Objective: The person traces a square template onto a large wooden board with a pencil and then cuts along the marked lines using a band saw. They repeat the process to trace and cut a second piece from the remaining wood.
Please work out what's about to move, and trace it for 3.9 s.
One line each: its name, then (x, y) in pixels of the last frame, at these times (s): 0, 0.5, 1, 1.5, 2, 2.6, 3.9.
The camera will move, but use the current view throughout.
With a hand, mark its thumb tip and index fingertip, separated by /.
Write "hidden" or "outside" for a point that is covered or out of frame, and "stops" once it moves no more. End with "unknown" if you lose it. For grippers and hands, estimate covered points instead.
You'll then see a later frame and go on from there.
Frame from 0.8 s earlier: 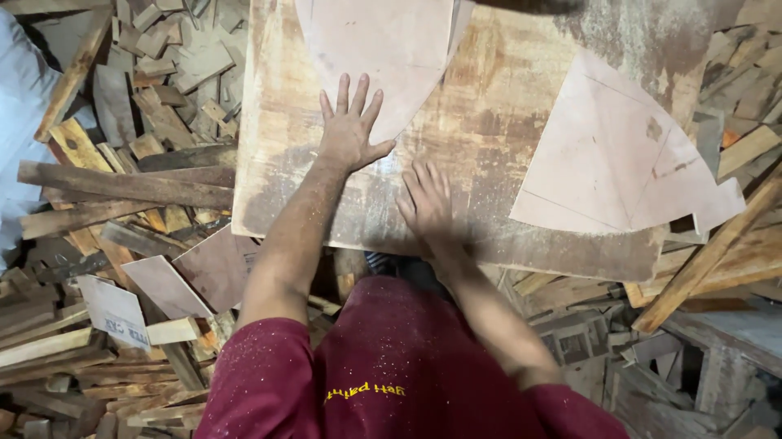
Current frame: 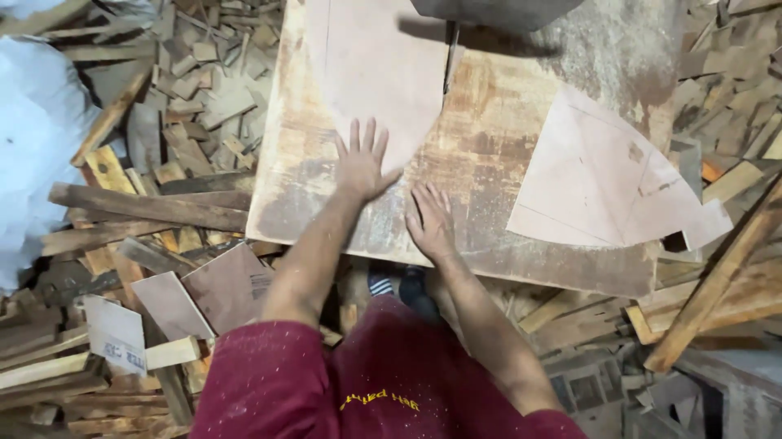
shield-shaped plywood piece: (376, 67) (374, 127) (386, 128) (385, 154) (453, 153) (465, 162) (452, 180)
left hand: (400, 172)/(382, 128) (442, 262)/(413, 221) (380, 208)/(354, 186) (385, 233)/(359, 206) (405, 217)/(371, 177) (419, 236)/(392, 189) (414, 253)/(389, 213)
right hand: (407, 213)/(414, 186) (406, 227)/(424, 186) (395, 237)/(419, 186) (490, 208)/(478, 172) (518, 197)/(536, 154) (523, 183)/(530, 155) (528, 215)/(545, 174)

